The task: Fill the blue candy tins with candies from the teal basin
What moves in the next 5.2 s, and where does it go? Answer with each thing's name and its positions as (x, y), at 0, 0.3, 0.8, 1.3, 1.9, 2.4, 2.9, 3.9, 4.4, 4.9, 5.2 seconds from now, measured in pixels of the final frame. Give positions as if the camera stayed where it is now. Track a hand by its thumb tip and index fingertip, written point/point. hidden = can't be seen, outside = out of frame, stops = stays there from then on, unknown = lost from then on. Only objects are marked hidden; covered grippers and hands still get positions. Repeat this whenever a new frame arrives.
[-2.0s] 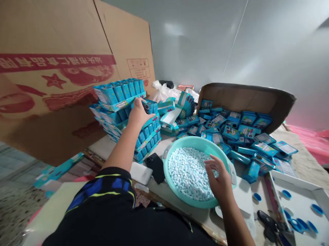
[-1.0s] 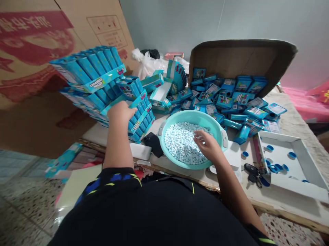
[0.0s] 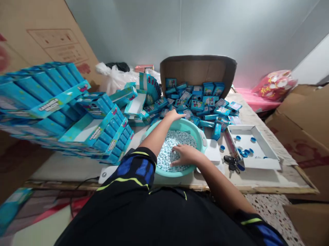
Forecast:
blue candy tin: hidden (177, 113) (162, 99) (164, 129) (175, 134) (167, 134) (155, 131) (163, 130) (168, 135) (173, 139) (174, 139)
handful of pale blue candies: hidden hidden hidden hidden hidden hidden hidden hidden (181, 152) (185, 126) (184, 129)
left hand: (187, 116)/(177, 111) (181, 118)/(176, 111) (162, 104)/(161, 100) (161, 127)/(157, 126) (172, 138)/(171, 132) (168, 142)/(162, 134) (158, 132)/(153, 129) (165, 137)/(161, 127) (166, 143)/(167, 133) (170, 146)/(173, 136) (174, 146)/(175, 136)
right hand: (172, 165)/(172, 152) (173, 160)/(176, 156) (172, 155)/(176, 153) (171, 157)/(173, 139) (178, 139)/(176, 130) (168, 137)/(168, 134) unknown

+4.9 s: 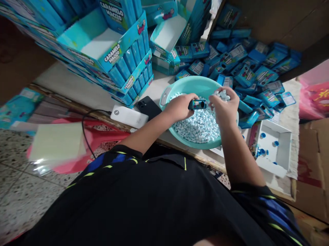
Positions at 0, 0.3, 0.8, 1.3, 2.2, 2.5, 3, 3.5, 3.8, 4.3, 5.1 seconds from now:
blue candy tin: (198, 105) (199, 105) (199, 106) (202, 110) (204, 106) (204, 104) (203, 102) (200, 100) (199, 97) (195, 93) (198, 100)
handful of pale blue candies: (222, 96) (218, 98) (217, 101) (214, 103) (213, 104) (214, 103) (209, 102) hidden hidden hidden hidden
left hand: (190, 111)/(199, 101) (195, 113)/(201, 102) (198, 115)/(202, 103) (199, 117)/(202, 107) (204, 115)/(204, 102) (205, 113)/(205, 99) (204, 110)/(204, 97) (198, 107)/(202, 94) (198, 104)/(200, 90) (196, 100)/(197, 86) (195, 107)/(199, 97)
right hand: (208, 95)/(209, 89) (200, 90)/(204, 81) (220, 87)/(218, 81) (223, 87)/(210, 89) (223, 89)/(207, 89) (223, 89)/(206, 91) (211, 90)/(202, 91) (209, 93)/(207, 91) (208, 91)/(205, 88) (184, 128)/(194, 117) (199, 115)/(202, 115)

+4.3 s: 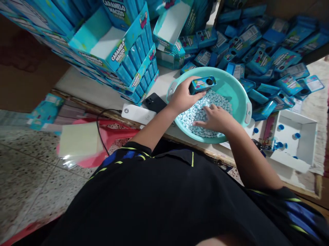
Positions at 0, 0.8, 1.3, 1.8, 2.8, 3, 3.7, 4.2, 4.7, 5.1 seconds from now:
blue candy tin: (203, 85) (206, 93) (208, 102) (210, 98) (212, 98) (209, 98) (207, 92) (205, 92) (207, 90) (207, 88)
handful of pale blue candies: hidden (219, 107) (226, 94) (232, 96) (221, 98) (216, 98) hidden hidden hidden hidden
left hand: (203, 92)/(204, 77) (203, 100)/(206, 88) (207, 109)/(214, 98) (213, 108)/(215, 93) (213, 108)/(214, 94) (211, 106)/(213, 93) (210, 100)/(212, 86) (211, 99)/(212, 85) (210, 98)/(210, 84) (210, 96)/(208, 81)
right hand: (191, 122)/(202, 111) (207, 108)/(211, 108) (235, 78)/(238, 83) (249, 79)/(242, 84) (238, 84)/(221, 88) (226, 86)/(213, 83) (222, 84)/(216, 87) (218, 86)/(213, 88) (222, 87)/(218, 86) (227, 86)/(220, 84)

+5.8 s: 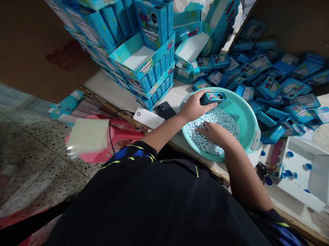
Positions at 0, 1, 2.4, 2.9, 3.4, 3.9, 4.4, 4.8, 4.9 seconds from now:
blue candy tin: (213, 98) (218, 113) (291, 124) (272, 143) (281, 148) stops
left hand: (216, 105)/(214, 95) (218, 121)/(221, 110) (213, 120)/(212, 111) (209, 122)/(206, 116) (206, 121)/(202, 117) (217, 127)/(213, 123) (216, 131)/(213, 129) (227, 125)/(222, 125) (231, 122)/(226, 122)
right hand: (197, 128)/(203, 133) (246, 104)/(238, 110) (265, 124)/(289, 120) (256, 143)/(274, 143) (241, 165)/(263, 162) (224, 153)/(260, 152) (223, 154)/(256, 152) (228, 155)/(259, 155) (228, 156)/(259, 155)

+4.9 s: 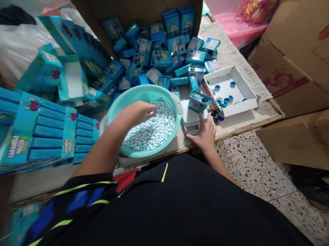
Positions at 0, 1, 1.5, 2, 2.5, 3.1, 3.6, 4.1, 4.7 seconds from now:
black smartphone: (103, 147) (103, 147) (103, 147) (103, 147) (103, 147) (103, 147) (103, 147) (103, 147) (121, 156)
left hand: (155, 115)/(155, 117) (158, 111)/(156, 110) (160, 111)/(159, 110) (155, 121)/(153, 124) (157, 121)/(156, 127) (158, 123)/(154, 127) (148, 123)/(148, 122) (111, 142)/(114, 139) (117, 142)/(118, 144)
right hand: (188, 133)/(199, 114) (198, 109)/(200, 103) (184, 131)/(178, 127) (156, 123)/(152, 119) (155, 125)/(153, 122) (155, 123)/(153, 122) (160, 127)/(162, 127) (160, 131)/(163, 131) (158, 134)/(162, 133)

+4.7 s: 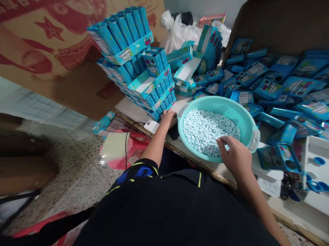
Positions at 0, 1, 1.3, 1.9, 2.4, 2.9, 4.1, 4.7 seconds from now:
black smartphone: (174, 129) (167, 123) (167, 125) (167, 128) (165, 127) (165, 127) (153, 134) (153, 133)
left hand: (176, 117)/(176, 119) (165, 117)/(166, 115) unknown
right hand: (218, 140)/(218, 142) (221, 140)/(221, 142) (221, 140)/(221, 142) (222, 140)/(221, 142) (222, 140)/(221, 142) (223, 141)/(222, 142) (217, 145)/(222, 144) (209, 144)/(210, 142)

